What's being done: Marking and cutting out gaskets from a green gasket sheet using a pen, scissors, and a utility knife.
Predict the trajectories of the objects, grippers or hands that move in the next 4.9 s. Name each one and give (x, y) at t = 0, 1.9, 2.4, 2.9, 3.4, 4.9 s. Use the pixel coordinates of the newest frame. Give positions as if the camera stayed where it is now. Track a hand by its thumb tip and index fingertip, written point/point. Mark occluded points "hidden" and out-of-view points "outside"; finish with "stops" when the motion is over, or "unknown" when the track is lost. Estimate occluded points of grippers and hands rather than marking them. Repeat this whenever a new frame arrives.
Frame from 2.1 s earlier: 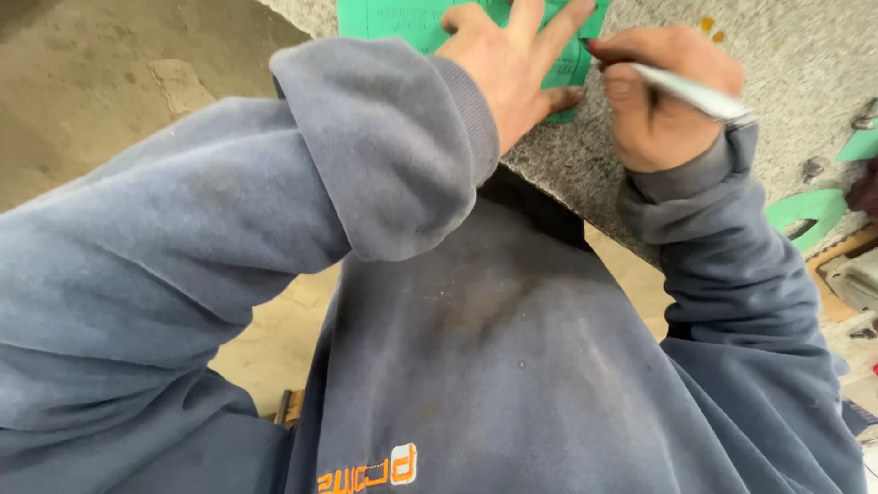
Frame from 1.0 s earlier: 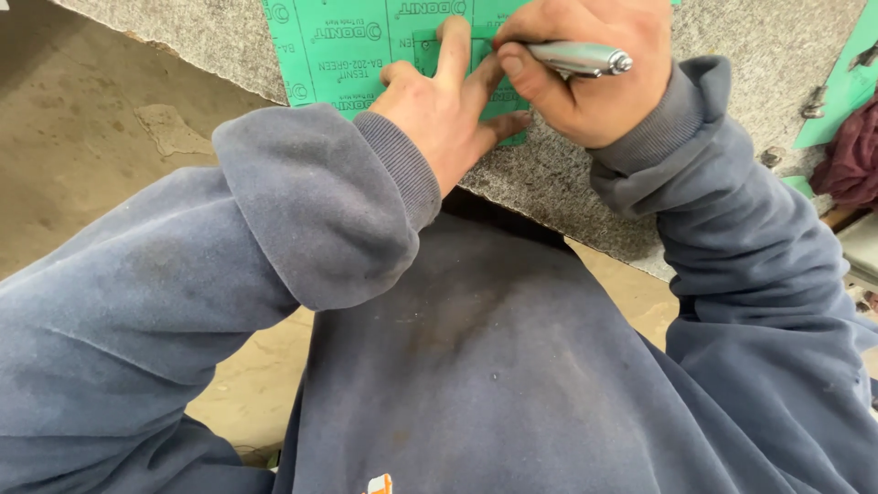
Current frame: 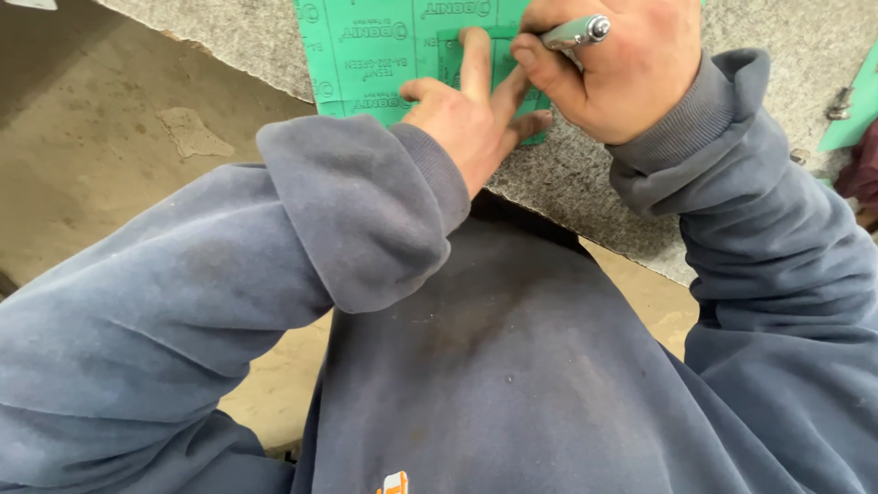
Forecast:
red and silver pen: (565, 36) (632, 172) (596, 258) (578, 135) (557, 0) (539, 13)
square green gasket with round hole: (491, 80) hidden hidden (531, 36) (487, 51) (481, 59)
right hand: (526, 43)/(540, 39) (597, 149)/(599, 118) (570, 223)/(554, 205) (626, 54)/(619, 30) (527, 15)/outside (514, 32)/(508, 6)

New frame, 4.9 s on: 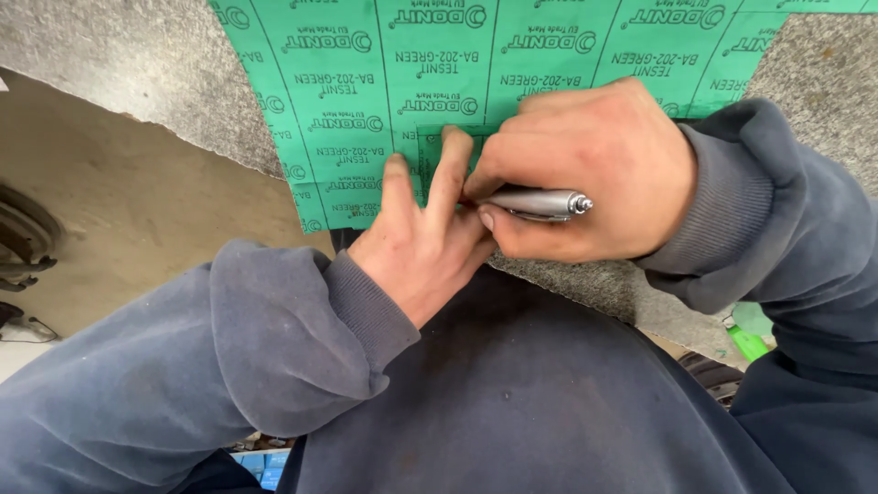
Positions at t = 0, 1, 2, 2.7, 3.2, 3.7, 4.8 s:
red and silver pen: (524, 203) (722, 320) (743, 284) (717, 273) (725, 257) (707, 254) (717, 240)
square green gasket with round hole: (469, 178) (435, 229) (37, 267) (73, 118) outside (70, 127) (70, 127)
left hand: (463, 248)/(472, 202) (404, 301)/(469, 268) (77, 334)/(36, 331) (117, 215)/(44, 184) (26, 200)/outside (61, 220)/(37, 196) (185, 243)/(167, 217)
right hand: (494, 216)/(486, 195) (658, 311)/(678, 293) (708, 288)/(727, 282) (641, 277)/(685, 261) (655, 271)/(687, 256) (648, 271)/(674, 256) (661, 259)/(710, 234)

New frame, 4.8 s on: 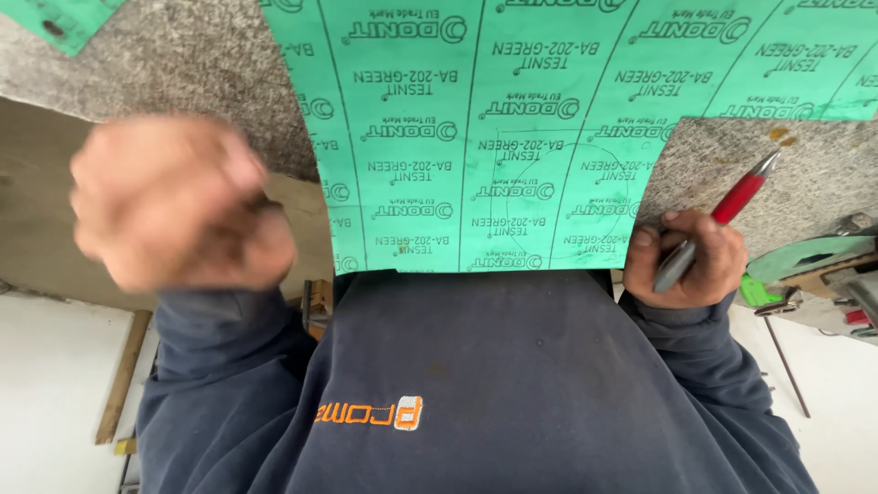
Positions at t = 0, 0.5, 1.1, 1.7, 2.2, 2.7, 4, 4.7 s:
red and silver pen: (713, 222) (758, 415) (821, 346) (710, 260) (820, 250) stops
large green printed gasket sheet: (521, 82) (515, 147) (476, 218) (468, 180) (470, 152) (560, 217) (472, 161) (507, 172)
brass-handled scissors: (782, 305) (782, 305) (782, 305) (782, 305) (782, 305) (722, 321) (788, 378) (548, 186)
left hand: (224, 190)/(204, 160) (399, 242)/(452, 170) (408, 260)/(392, 222) (415, 244)/(373, 166) (423, 248)/(389, 191) (408, 376)/(387, 302) (426, 233)/(454, 200) (476, 236)/(503, 204)
right hand: (654, 226)/(709, 217) (752, 423)/(762, 375) (706, 280)/(730, 240) (646, 261)/(670, 280) (691, 307)/(700, 317) (750, 360)/(747, 365) (717, 424)/(730, 418) (512, 334)/(529, 290)

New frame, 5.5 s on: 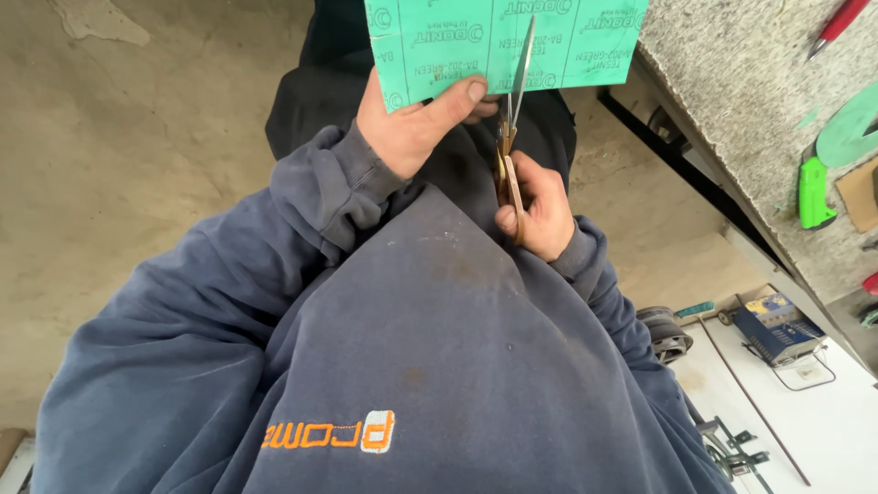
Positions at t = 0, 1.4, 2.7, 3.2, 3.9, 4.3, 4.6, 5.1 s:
large green printed gasket sheet: (501, 34) (494, 48) (421, 98) (483, 94) (508, 88) (497, 85) (496, 84) (472, 65)
brass-handled scissors: (508, 137) (507, 142) (515, 138) (514, 134) (522, 130) (516, 128) (515, 128) (515, 166)
left hand: (476, 89)/(487, 65) (476, 88)/(489, 66) (478, 86)/(497, 86) (484, 102)/(495, 95) (491, 106)/(502, 98) (487, 106)/(498, 97) (484, 107)/(497, 97) (428, 60)/(444, 65)
right hand: (499, 219)/(501, 190) (495, 217)/(505, 197) (498, 208)/(514, 194) (500, 201)/(509, 185) (503, 196)/(514, 182) (500, 191)/(510, 179) (498, 191)/(509, 178) (525, 238)/(537, 206)

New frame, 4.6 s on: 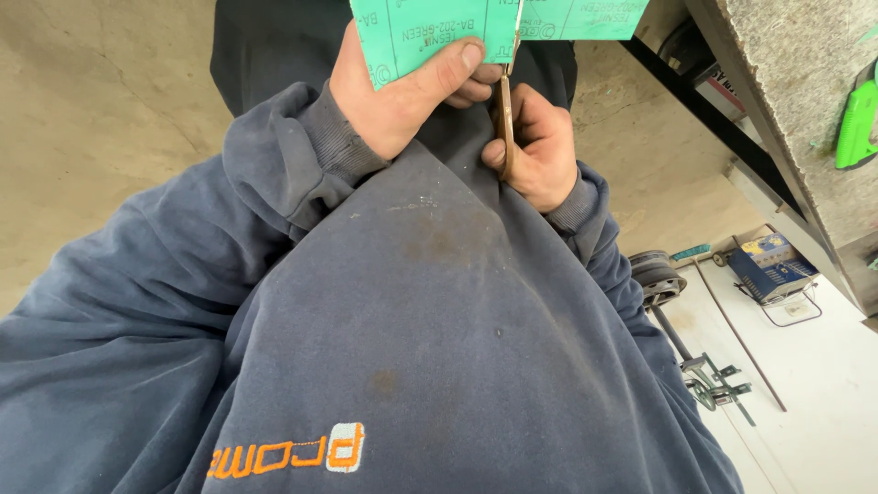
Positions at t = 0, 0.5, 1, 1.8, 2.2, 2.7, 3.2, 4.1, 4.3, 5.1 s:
large green printed gasket sheet: (480, 21) outside outside outside outside outside outside outside outside outside
brass-handled scissors: (508, 74) (509, 119) outside outside outside outside (483, 80) (512, 20) (501, 2) (506, 3)
left hand: (468, 51)/(484, 36) outside (415, 15)/outside outside outside (79, 223)/(165, 202) outside outside outside outside
right hand: (489, 153)/(501, 134) (521, 204)/(534, 165) (745, 79)/(758, 39) outside outside (598, 92)/outside (505, 192)/(530, 163) (569, 141)/(549, 108) (568, 119)/(547, 93) (564, 128)/(554, 90)

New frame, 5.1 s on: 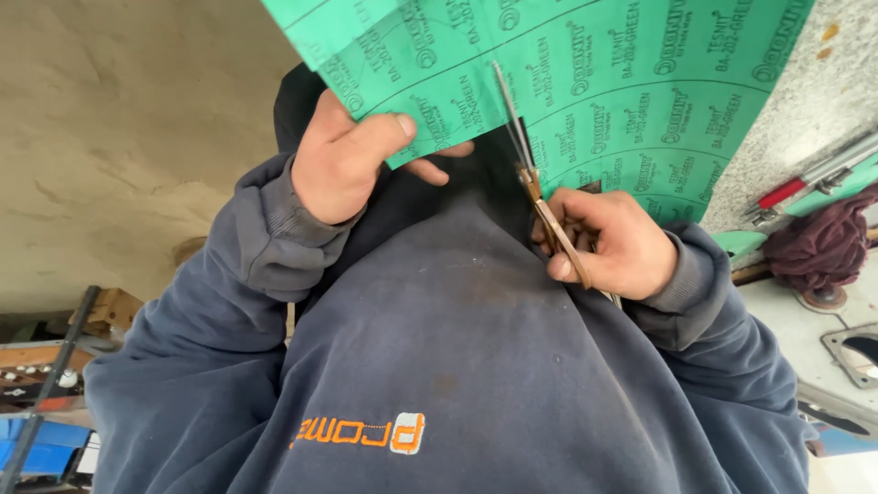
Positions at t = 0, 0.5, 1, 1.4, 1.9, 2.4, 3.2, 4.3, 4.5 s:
brass-handled scissors: (531, 181) (534, 169) (532, 170) (534, 170) (534, 170) (537, 169) (539, 166) (543, 151) (545, 148)
left hand: (402, 120)/(447, 91) (411, 120)/(448, 96) (408, 125)/(446, 101) (409, 125)/(449, 100) (408, 120)/(449, 96) (408, 117)/(450, 96) (411, 121)/(456, 99) (417, 127)/(462, 104) (417, 129)/(462, 107)
right hand: (546, 271)/(544, 240) (543, 253)/(541, 230) (537, 257)/(544, 231) (535, 259)/(542, 231) (534, 256)/(543, 230) (533, 252)/(543, 230) (533, 248)/(545, 230) (537, 237)/(550, 220) (540, 238)/(549, 218)

